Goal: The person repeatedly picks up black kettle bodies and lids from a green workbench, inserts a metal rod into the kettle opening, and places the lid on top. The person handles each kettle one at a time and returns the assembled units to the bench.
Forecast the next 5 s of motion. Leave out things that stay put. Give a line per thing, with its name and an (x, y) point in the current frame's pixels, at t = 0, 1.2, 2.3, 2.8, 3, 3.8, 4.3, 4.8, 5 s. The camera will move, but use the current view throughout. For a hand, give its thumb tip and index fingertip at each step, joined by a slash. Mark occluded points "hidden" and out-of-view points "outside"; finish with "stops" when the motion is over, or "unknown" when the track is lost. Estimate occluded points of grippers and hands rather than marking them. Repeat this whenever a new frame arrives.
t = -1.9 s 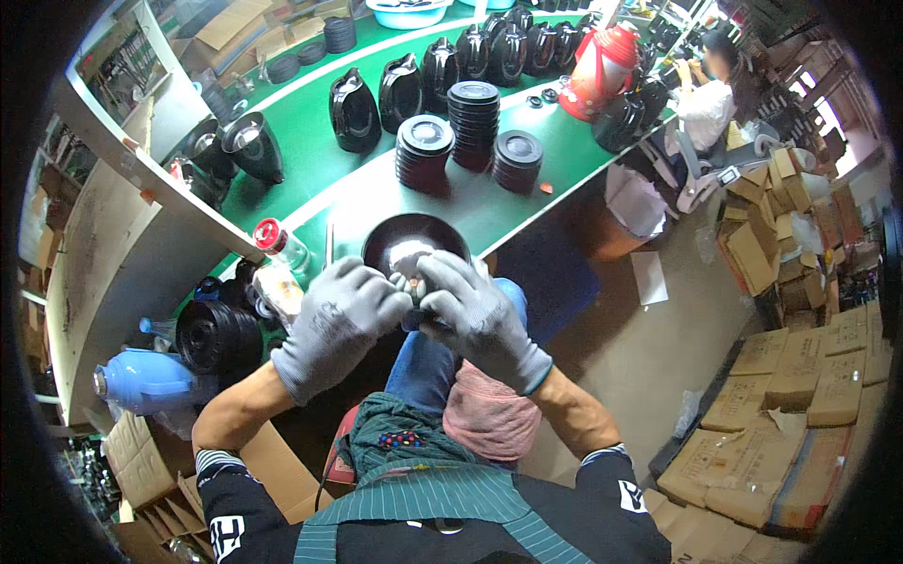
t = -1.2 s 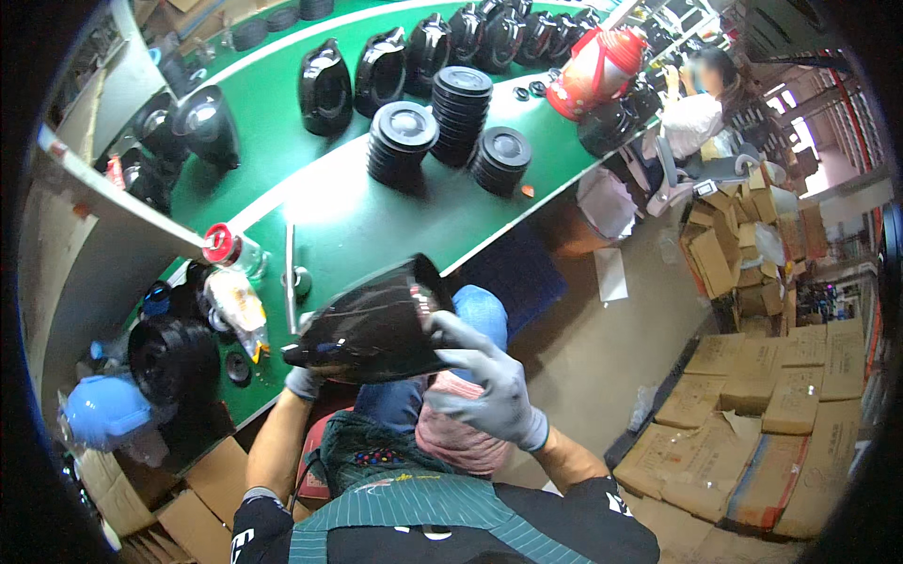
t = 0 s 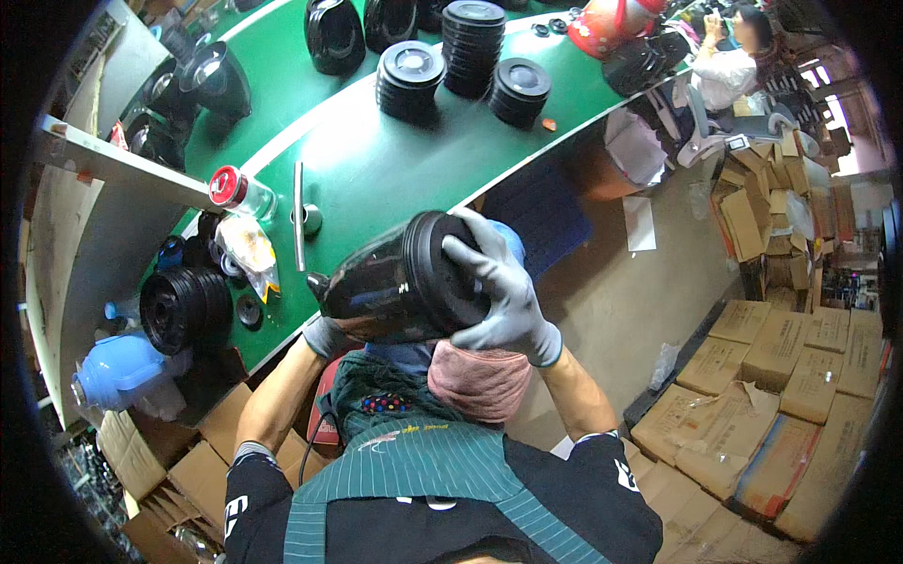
black kettle body: (384, 286) (409, 316) (401, 345) (451, 339) (483, 351) (506, 350) (432, 365) (444, 357) (449, 356)
round black lid: (451, 272) (512, 306) (501, 358) (533, 323) (523, 323) (480, 327) (451, 328) (460, 318) (464, 315)
left hand: (392, 310)/(409, 279) (358, 299)/(360, 261) (360, 312)/(366, 281) (409, 340)/(423, 289) (431, 384)/(469, 304) (466, 390)/(470, 289) (344, 262)/(323, 230) (294, 231)/(281, 204) (293, 227)/(280, 204)
right hand: (444, 345)/(440, 242) (512, 321)/(501, 246) (501, 418)/(510, 284) (540, 293)/(507, 281) (554, 314)/(523, 297) (528, 336)/(522, 304) (420, 333)/(441, 294) (448, 336)/(456, 272) (442, 346)/(468, 265)

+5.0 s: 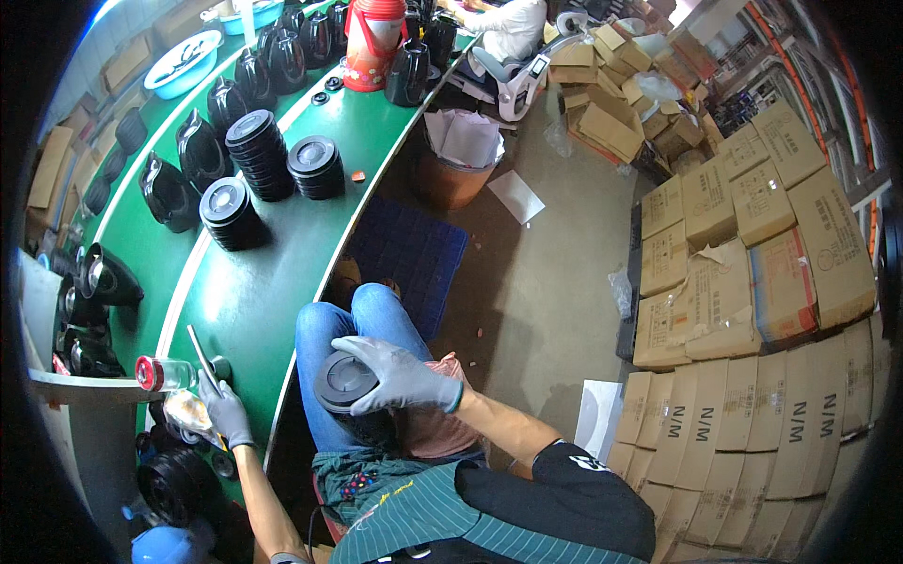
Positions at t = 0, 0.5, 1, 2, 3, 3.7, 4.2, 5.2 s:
black kettle body: (370, 419) (373, 444) (384, 451) stops
round black lid: (350, 381) (349, 409) (369, 411) (354, 426) hidden hidden (362, 413) (359, 442)
metal T-handle rod tool: (206, 364) (296, 356) (346, 381) (342, 409) (271, 410) (304, 392) (317, 385) (358, 419)
left hand: (219, 384)/(199, 370) (273, 396)/(268, 361) (352, 428)/(334, 382) (319, 367)/(338, 360) (339, 305)/(340, 283) (351, 397)/(320, 409) (354, 410)/(319, 418) (352, 443)/(335, 406)
right hand: (355, 414)/(336, 340) (366, 440)/(379, 329) (342, 321)/(314, 316) (418, 439)/(405, 445) (312, 438)/(280, 431) (333, 286)/(287, 301) (301, 325)/(294, 340) (423, 410)/(425, 427)

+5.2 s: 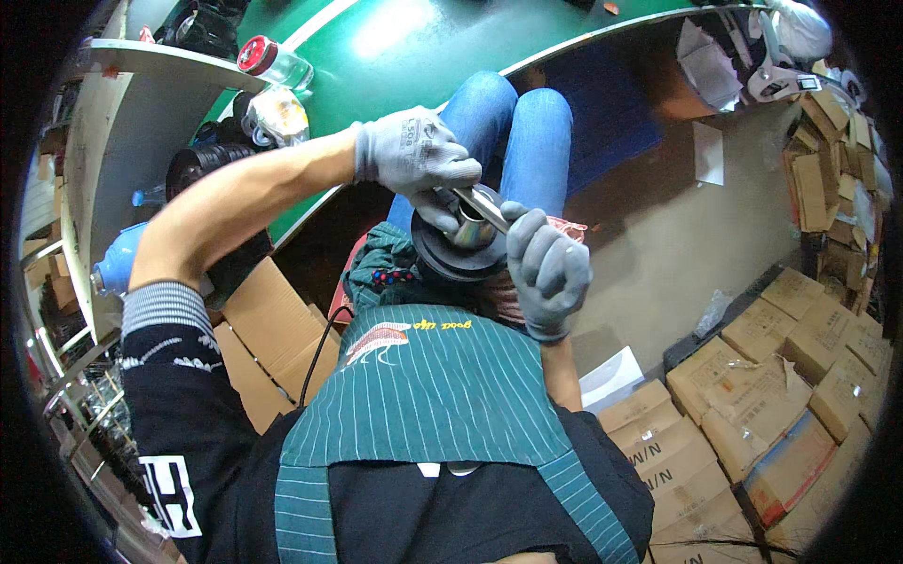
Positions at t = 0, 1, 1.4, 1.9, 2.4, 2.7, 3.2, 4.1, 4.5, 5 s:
black kettle body: (454, 276) (492, 145) outside outside stops
black kettle body: outside outside outside outside outside outside (422, 98) (405, 135) (408, 149) (439, 158)
round black lid: (461, 234) (595, 120) hidden hidden hidden hidden hidden hidden hidden hidden
round black lid: hidden outside outside outside outside outside outside outside (478, 99) (549, 156)
metal T-handle rod tool: (480, 209) (353, 82) stops
left hand: (442, 230)/(455, 180) (378, 184)/(354, 138) (317, 13)/outside outside outside (265, 35)/(268, 4) (365, 147)/(348, 95) (403, 157)/(405, 129) (411, 168)/(426, 141) (369, 137)/(379, 100)
right hand: (564, 253)/(544, 272) (561, 190)/(586, 146) (547, 88)/(489, 88) (556, 99)/(490, 95) (510, 83)/(467, 75) (368, 41)/outside (456, 139)/(485, 86) outside (460, 196)/(464, 57) (544, 162)/(550, 125)

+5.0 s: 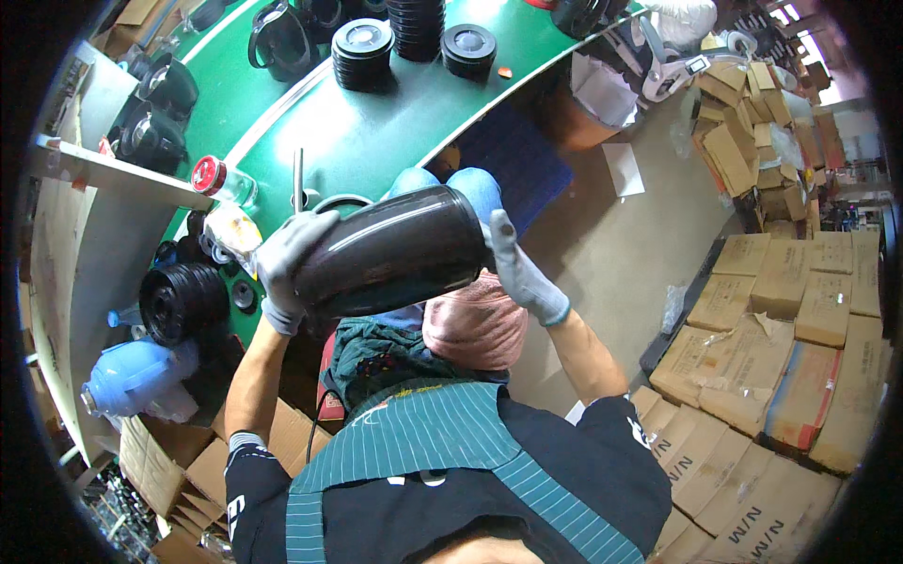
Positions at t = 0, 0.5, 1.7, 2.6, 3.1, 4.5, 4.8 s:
black kettle body: (388, 254) (384, 267) (388, 268) (430, 317) (434, 331) stops
round black lid: (477, 230) (477, 254) (483, 268) (429, 271) (444, 292) hidden hidden
metal T-handle rod tool: (299, 190) (299, 190) (299, 190) (294, 193) (441, 252) (454, 274) (482, 347)
left hand: (328, 247)/(329, 213) (337, 256)/(339, 223) (344, 250)/(352, 228) (310, 205)/(281, 186) (422, 276)/(443, 232) (529, 247)/(539, 274) (546, 299)/(539, 302)
right hand: (474, 235)/(471, 202) (511, 235)/(476, 210) (489, 299)/(488, 195) (453, 229)/(440, 209) (501, 205)/(458, 209) (365, 374)/(368, 358) (368, 364)/(389, 358)

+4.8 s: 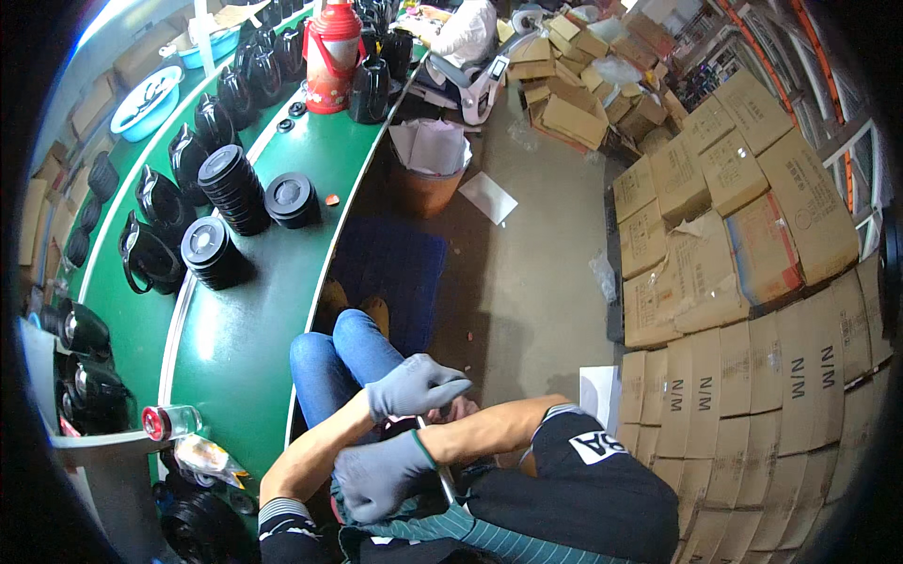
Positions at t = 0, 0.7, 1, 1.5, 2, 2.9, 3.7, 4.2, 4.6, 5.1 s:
black kettle body: (396, 461) (396, 461) (396, 461) (396, 461) (396, 461) (396, 461) (401, 463) (410, 470) (401, 471) (322, 408)
round black lid: hidden hidden hidden (373, 433) (383, 441) (366, 448) (381, 433) (415, 476) (406, 480) (347, 343)
metal T-handle rod tool: (435, 458) (371, 428) (354, 407) (336, 417) (349, 424) (357, 428) (324, 394) (244, 405) stops
left hand: (464, 388)/(463, 390) (354, 451)/(327, 463) (383, 439)/(349, 451) (364, 432)/(337, 451) (368, 437)/(346, 456) (314, 386)/(343, 402) (292, 404)/(292, 391) (255, 420)/(236, 416) (270, 438)/(238, 427) (315, 479)/(265, 454)
right hand: (363, 514)/(377, 499) (265, 428)/(284, 429) (242, 363)/(258, 377) (324, 290)/(293, 300) (331, 369)/(321, 375) (424, 407)/(441, 434) (405, 465)/(385, 397) (449, 517)/(410, 469) (443, 517)/(401, 478) (381, 352)/(354, 360)

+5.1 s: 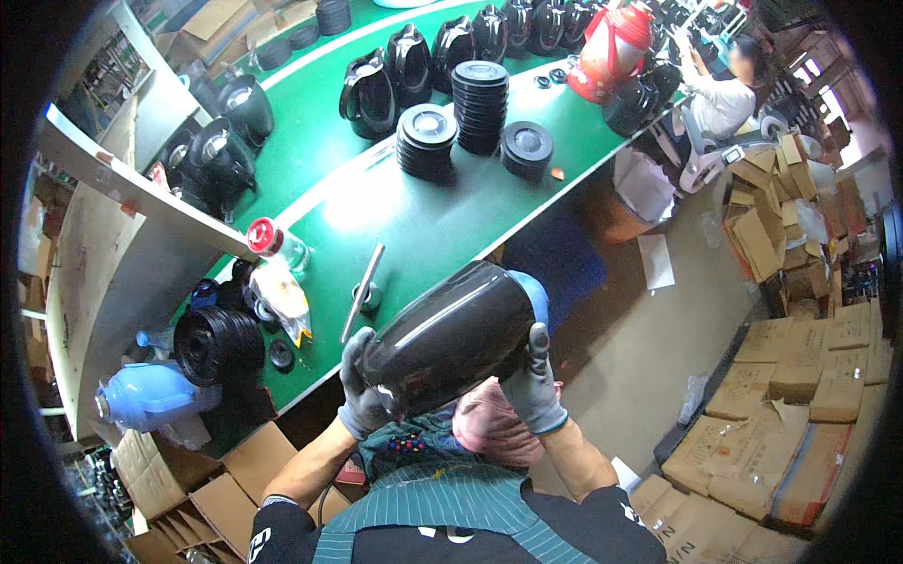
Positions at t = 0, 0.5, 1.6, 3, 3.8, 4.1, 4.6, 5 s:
black kettle body: (444, 338) (294, 140) (333, 94) stops
black kettle body: (246, 109) (246, 109) (239, 79) (468, 339) (402, 323) (412, 313) (426, 355) (438, 345)
round black lid: (526, 141) (526, 141) (526, 141) (526, 141) (524, 142) (496, 207) (500, 350) (527, 343)
left hand: (388, 390)/(358, 337) (289, 163)/(268, 144) (223, 93)/(225, 76) (412, 338)/(407, 307) (403, 334)/(409, 308) (408, 337)/(413, 311) (413, 368)/(431, 338) (390, 340)/(390, 313)
right hand: (533, 331)/(500, 320) (518, 342)/(476, 338) (520, 310)/(465, 310) (518, 348)/(522, 337) (508, 163)/(539, 127) (491, 241)/(500, 186) (491, 407)/(498, 319) (529, 378)/(527, 324)

